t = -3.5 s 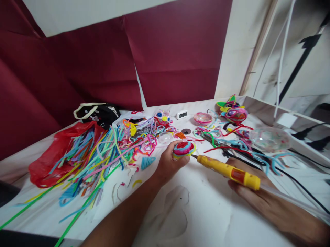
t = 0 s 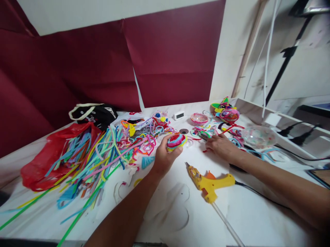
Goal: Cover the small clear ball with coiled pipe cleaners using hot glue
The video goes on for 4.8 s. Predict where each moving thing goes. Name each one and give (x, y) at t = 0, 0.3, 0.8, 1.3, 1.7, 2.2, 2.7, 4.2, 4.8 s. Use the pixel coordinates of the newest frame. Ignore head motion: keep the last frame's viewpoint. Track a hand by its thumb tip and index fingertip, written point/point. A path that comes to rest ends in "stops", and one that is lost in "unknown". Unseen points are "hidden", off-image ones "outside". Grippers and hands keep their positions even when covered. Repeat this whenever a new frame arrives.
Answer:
small clear ball wrapped in colorful pipe cleaners: (176, 142) (177, 143) (181, 145) stops
red pipe cleaner: (206, 150) (202, 140) (199, 147) (199, 149) (197, 150) (198, 150) (196, 151) (201, 148) (207, 147)
left hand: (182, 147)/(176, 135) (183, 148)/(177, 136) (186, 152)/(181, 138) (187, 152)/(181, 139) (187, 153)/(181, 140) (188, 152)/(182, 140) (187, 152)/(182, 141) (184, 153)/(181, 142) (185, 155)/(182, 142)
right hand: (208, 146)/(209, 152) (206, 140)/(207, 145) (198, 149)/(197, 151) (197, 150)/(197, 152) (196, 150)/(195, 153) (197, 151)/(195, 153) (195, 152)/(194, 155) (196, 149)/(196, 152) (194, 149)/(197, 152)

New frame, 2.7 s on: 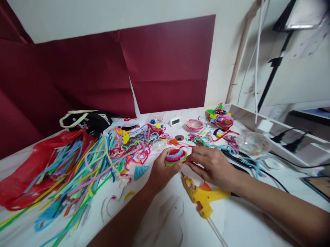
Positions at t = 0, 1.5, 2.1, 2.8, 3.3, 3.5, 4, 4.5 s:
small clear ball wrapped in colorful pipe cleaners: (176, 156) (174, 157) (176, 158) (177, 158) (177, 159) (178, 161) (179, 163) (180, 168)
red pipe cleaner: (190, 162) (195, 158) (201, 157) (203, 155) (224, 176) (226, 177) (228, 177) (217, 172)
left hand: (181, 162)/(176, 150) (178, 164)/(175, 151) (179, 166)/(176, 151) (179, 167)/(178, 151) (180, 171)/(180, 151) (179, 173)/(180, 151) (179, 177)/(182, 152) (179, 183)/(185, 156)
right hand: (189, 162)/(188, 165) (190, 160)/(190, 162) (188, 159)/(191, 162) (188, 164)/(192, 162) (191, 170)/(195, 162) (191, 169)/(196, 161) (194, 171)/(200, 164) (196, 174)/(201, 167)

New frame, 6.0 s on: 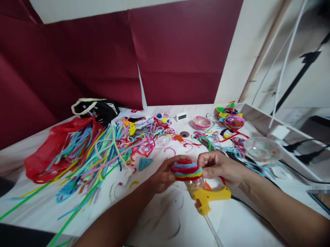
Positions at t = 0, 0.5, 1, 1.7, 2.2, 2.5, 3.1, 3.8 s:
small clear ball wrapped in colorful pipe cleaners: (187, 172) (188, 171) (184, 170) (189, 174) (189, 172) (188, 169) (188, 162) (189, 162)
red pipe cleaner: (220, 178) (217, 177) (217, 181) (223, 186) (220, 184) (217, 184) (215, 178) (212, 178)
left hand: (176, 181)/(191, 161) (178, 178)/(194, 162) (172, 175)/(189, 161) (177, 179)/(189, 162) (177, 173)/(186, 158) (176, 169)/(184, 157) (178, 159)/(184, 152) (177, 160)/(180, 152)
right hand: (201, 177)/(203, 173) (202, 177)/(204, 173) (199, 178)/(203, 174) (206, 178)/(206, 177) (204, 177)/(205, 175) (201, 175)/(201, 171) (202, 168)/(204, 168) (202, 169)/(203, 167)

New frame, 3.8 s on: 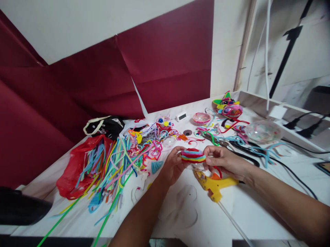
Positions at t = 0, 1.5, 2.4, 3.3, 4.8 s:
small clear ball wrapped in colorful pipe cleaners: (193, 157) (194, 164) (195, 165) (195, 165) (183, 153)
red pipe cleaner: (214, 167) (215, 164) (217, 167) (219, 167) (203, 140)
left hand: (182, 157)/(184, 150) (186, 172)/(190, 151) (187, 175)/(192, 152) (185, 176)/(193, 153) (180, 155)/(181, 144)
right hand: (204, 161)/(207, 159) (206, 156)/(207, 160) (205, 159)/(206, 162) (207, 159)/(209, 162) (231, 160)/(230, 164)

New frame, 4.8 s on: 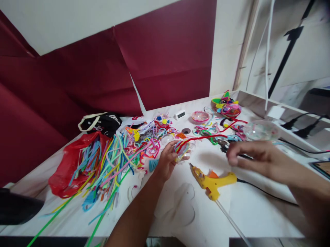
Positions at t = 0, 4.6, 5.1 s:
small clear ball wrapped in colorful pipe cleaners: (182, 151) (190, 168) (190, 168)
yellow hot glue gun: (211, 185) (248, 171) (246, 169)
red pipe cleaner: (203, 138) (225, 175) (226, 175)
left hand: (178, 153)/(179, 142) (183, 184)/(191, 158) (182, 182)/(190, 156)
right hand: (231, 159)/(229, 163) (250, 177)/(236, 164) (250, 174)/(233, 162)

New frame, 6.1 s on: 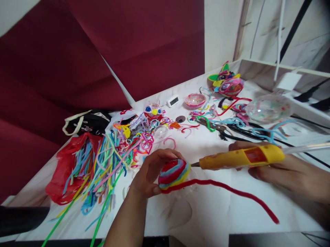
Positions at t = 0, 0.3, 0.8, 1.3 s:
yellow hot glue gun: (240, 158) (242, 159) (247, 162) (248, 165)
left hand: (164, 199)/(176, 160) (163, 196)/(176, 159) (166, 193)/(178, 157) (171, 192)/(180, 157)
right hand: (244, 168)/(225, 163) (245, 169)/(228, 159) (252, 173)/(232, 158) (255, 175)/(236, 162)

